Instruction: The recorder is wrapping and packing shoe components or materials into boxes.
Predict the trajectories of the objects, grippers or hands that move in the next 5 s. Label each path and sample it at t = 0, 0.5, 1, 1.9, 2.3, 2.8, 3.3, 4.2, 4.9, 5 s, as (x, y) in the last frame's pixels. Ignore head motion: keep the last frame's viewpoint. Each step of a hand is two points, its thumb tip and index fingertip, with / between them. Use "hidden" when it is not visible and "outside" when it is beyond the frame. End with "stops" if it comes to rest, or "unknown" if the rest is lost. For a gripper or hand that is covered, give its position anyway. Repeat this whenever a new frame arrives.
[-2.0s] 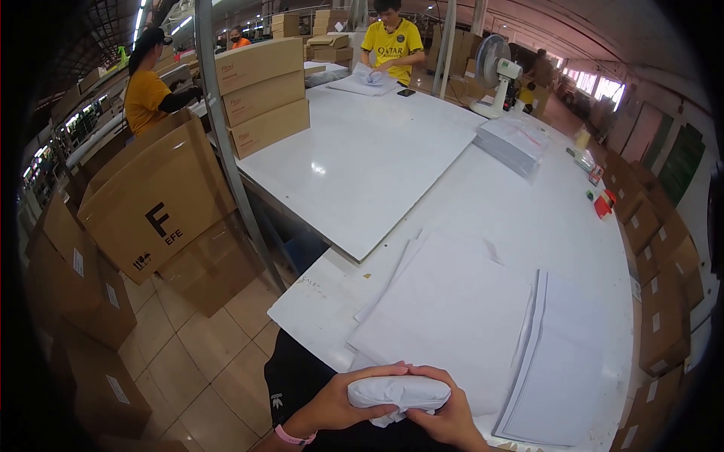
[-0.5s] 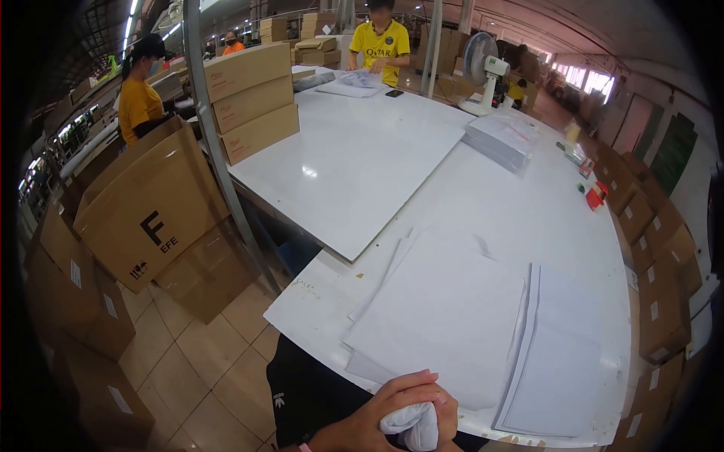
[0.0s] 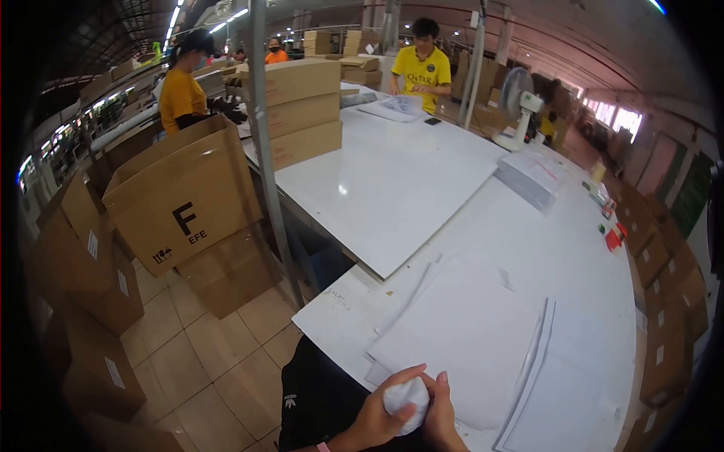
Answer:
white tissue paper wad: (406, 402) (550, 276) outside hidden hidden hidden hidden hidden hidden hidden
white tissue paper bundle: hidden hidden hidden (563, 394) (548, 377) (469, 378) (484, 368) (459, 352) (460, 338) (452, 334)
left hand: (416, 401)/(421, 373) (349, 383)/(373, 347) (318, 363)/(321, 356) (283, 325)/(283, 314) (491, 388)/(489, 363) (442, 354)/(433, 322) (444, 372)/(452, 370) (418, 363)/(424, 380) (430, 365)/(428, 348) (424, 364)/(424, 347)
right hand: (421, 382)/(411, 376) (560, 292)/(579, 275) (388, 92)/(411, 75) (551, 416)/(570, 400) (509, 415)/(520, 386) (547, 414)/(564, 399) (533, 400)/(516, 410) (560, 408)/(570, 395) (418, 429)/(411, 394) (433, 422)/(432, 384)

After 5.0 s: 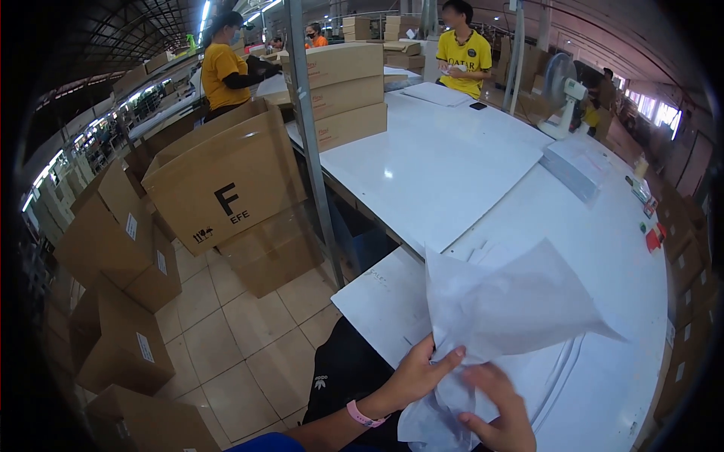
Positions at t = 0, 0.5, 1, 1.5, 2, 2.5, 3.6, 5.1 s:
white tissue paper bundle: (492, 322) (514, 326) (522, 314) (522, 336) (504, 339) (506, 336) (512, 323) (513, 315)
left hand: (461, 352)/(463, 334) (524, 364)/(514, 347) (501, 344)/(501, 325) (506, 356)/(519, 341) (442, 363)/(448, 355) (450, 353)/(447, 350) (485, 352)/(497, 334) (494, 337)/(516, 316)
right hand: (461, 413)/(466, 373) (518, 369)/(535, 352) (495, 369)/(517, 339) (503, 363)/(514, 345) (481, 365)/(500, 348) (467, 362)/(489, 343) (490, 351)/(495, 338) (493, 340)/(509, 322)

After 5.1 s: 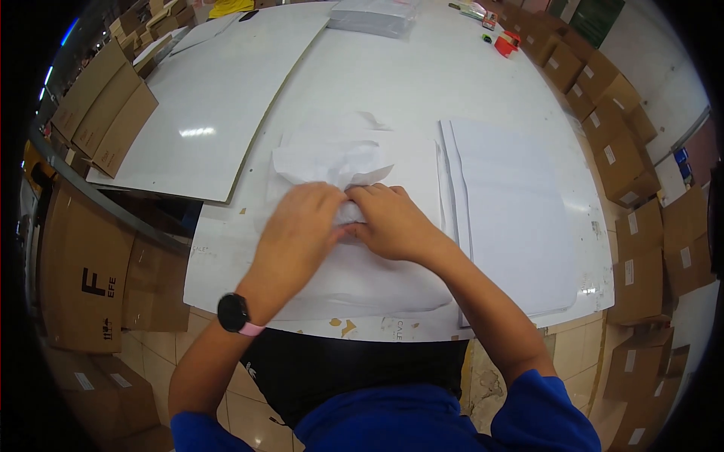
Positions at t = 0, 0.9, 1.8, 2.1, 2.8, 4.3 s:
white tissue paper bundle: (345, 194) (342, 218) (368, 216) (363, 212) (373, 183) (334, 232)
left hand: (338, 232)/(341, 196) (365, 258)/(364, 242) (367, 228)/(371, 196) (357, 203)/(363, 189) (363, 176)/(364, 175) (337, 230)/(360, 211)
right hand: (345, 233)/(351, 202) (342, 213)/(347, 200) (376, 221)/(376, 201) (374, 229)/(378, 198) (381, 192)/(379, 166) (373, 268)/(370, 255)

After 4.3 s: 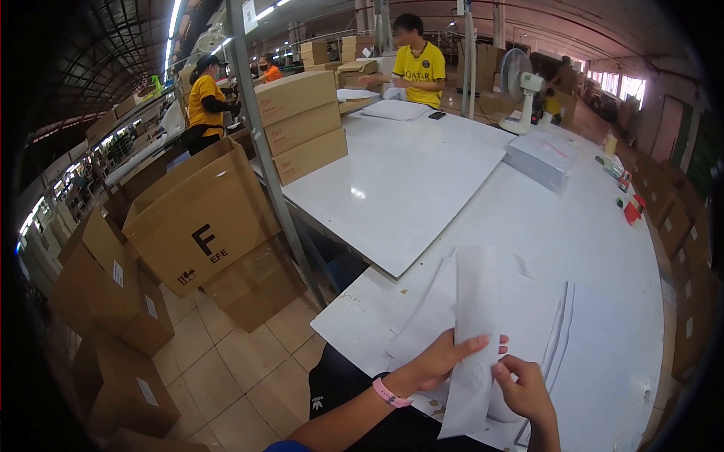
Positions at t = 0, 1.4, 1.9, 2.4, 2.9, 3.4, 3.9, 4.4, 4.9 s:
white tissue paper bundle: (475, 339) (481, 364) (468, 379) (464, 360) (454, 389) (470, 395) (473, 398) (492, 417) (461, 402)
left hand: (489, 338)/(497, 332) (473, 395)/(480, 363) (462, 369)/(474, 354) (474, 372)/(471, 329) (446, 422)/(452, 365) (472, 404)/(479, 367) (482, 442)/(486, 362) (501, 446)/(530, 382) (453, 411)/(471, 350)
right hand: (488, 374)/(485, 365) (494, 323)/(480, 318) (472, 386)/(458, 362) (468, 387)/(483, 355) (452, 414)/(466, 369) (462, 397)/(479, 372) (462, 443)/(500, 373) (525, 397)/(487, 394) (453, 421)/(460, 388)

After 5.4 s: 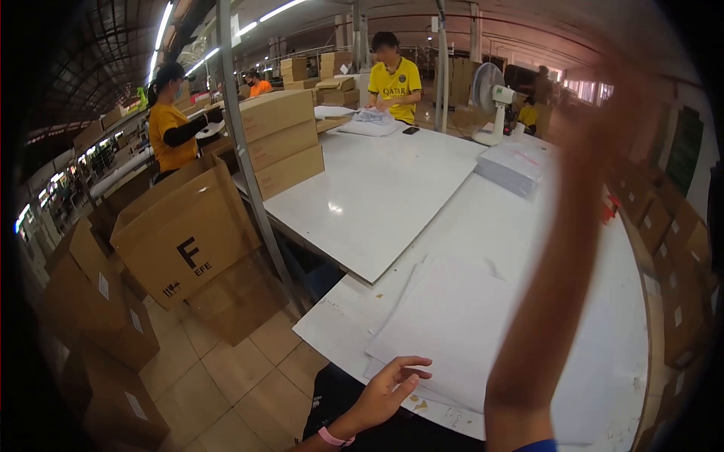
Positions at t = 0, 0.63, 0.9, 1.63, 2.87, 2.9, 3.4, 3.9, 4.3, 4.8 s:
white tissue paper bundle: hidden (571, 363) (571, 363) (474, 331) (450, 348) (447, 348) (457, 358) (461, 350) (462, 359) (474, 338)
left hand: (418, 377)/(427, 358) (382, 378)/(391, 379) (407, 366)/(416, 369) (475, 368)/(474, 351) (430, 376)/(427, 359) (422, 374)/(420, 359) (425, 371)/(422, 359) (433, 368)/(435, 357) (448, 365)/(457, 364) (446, 365)/(464, 346)

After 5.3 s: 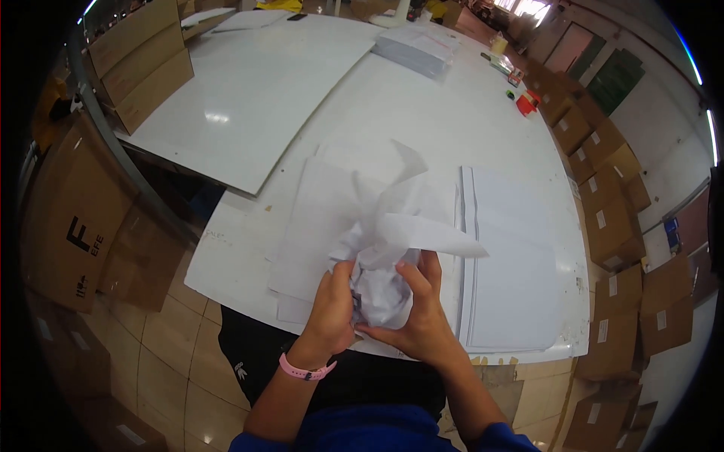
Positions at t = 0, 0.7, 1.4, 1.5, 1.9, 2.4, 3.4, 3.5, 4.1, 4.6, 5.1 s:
white tissue paper bundle: (385, 249) (382, 237) (380, 234) (383, 232) (380, 232) (386, 233) (382, 238) (377, 235) (376, 226) (380, 219) (384, 217)
left hand: (353, 256)/(379, 246) (329, 298)/(331, 288) (333, 283)/(330, 281) (333, 281)/(330, 279) (334, 277)/(328, 274) (345, 275)/(338, 251) (365, 282)/(359, 267) (364, 278)/(351, 266) (371, 283)/(381, 247) (373, 251)/(379, 222) (379, 231)/(383, 211)
right hand: (363, 317)/(390, 260) (383, 284)/(376, 253) (373, 279)/(373, 256) (367, 285)/(371, 256) (365, 290)/(372, 252) (369, 288)/(373, 253) (383, 283)/(387, 252) (385, 274)/(386, 251) (379, 231)/(382, 231) (387, 246)/(389, 225) (385, 206)/(385, 207)

